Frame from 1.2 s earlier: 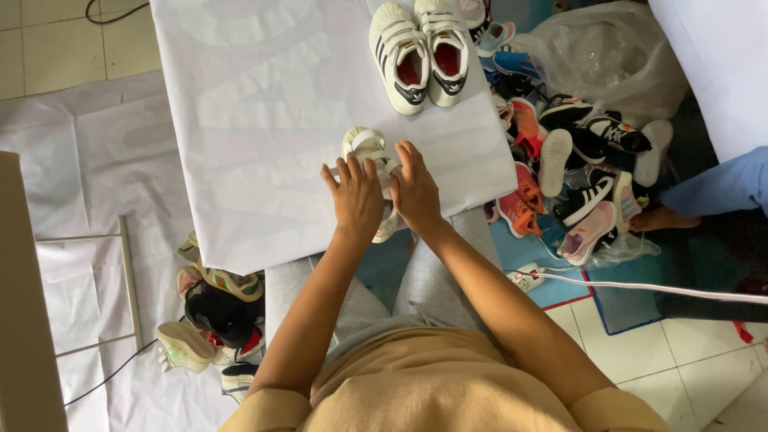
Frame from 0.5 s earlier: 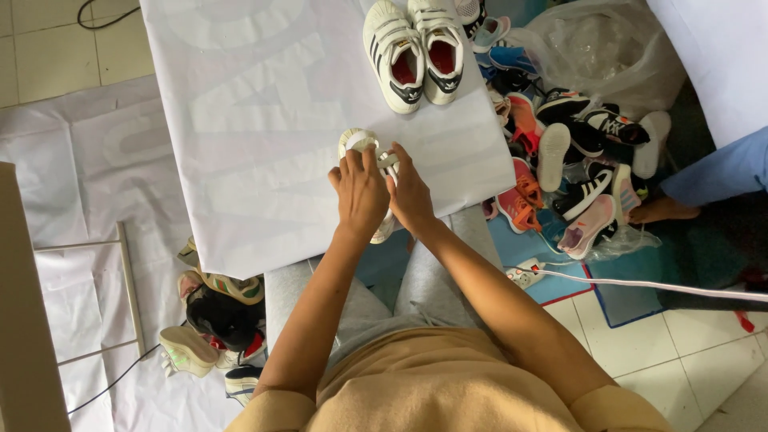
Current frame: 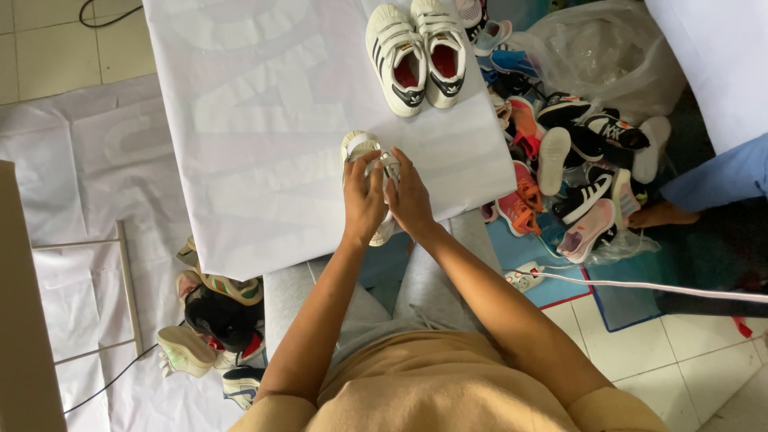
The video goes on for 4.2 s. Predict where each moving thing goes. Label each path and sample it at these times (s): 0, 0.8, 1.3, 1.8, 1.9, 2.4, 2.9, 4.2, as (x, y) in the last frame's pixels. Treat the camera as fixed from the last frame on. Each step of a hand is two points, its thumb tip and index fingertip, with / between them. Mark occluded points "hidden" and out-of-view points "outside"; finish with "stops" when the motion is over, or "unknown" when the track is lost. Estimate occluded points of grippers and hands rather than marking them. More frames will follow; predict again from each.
left hand: (377, 169)/(380, 156) (352, 185)/(361, 178) (394, 214)/(367, 184) (402, 221)/(373, 192) (400, 212)/(367, 183) (395, 211)/(364, 180) (359, 186)/(337, 157) (341, 176)/(341, 167)
right hand: (390, 179)/(393, 149) (391, 179)/(381, 157) stops

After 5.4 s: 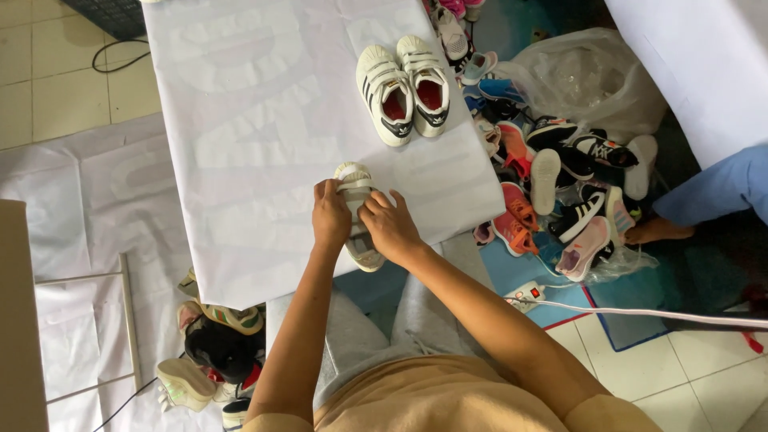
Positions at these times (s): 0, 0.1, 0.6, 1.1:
left hand: (339, 196)/(341, 186) (337, 197)/(341, 187) (337, 201)/(339, 183) (356, 208)/(344, 187)
right hand: (371, 223)/(365, 218) (372, 222)/(364, 215) (364, 212)/(361, 213) (357, 203)/(342, 189)

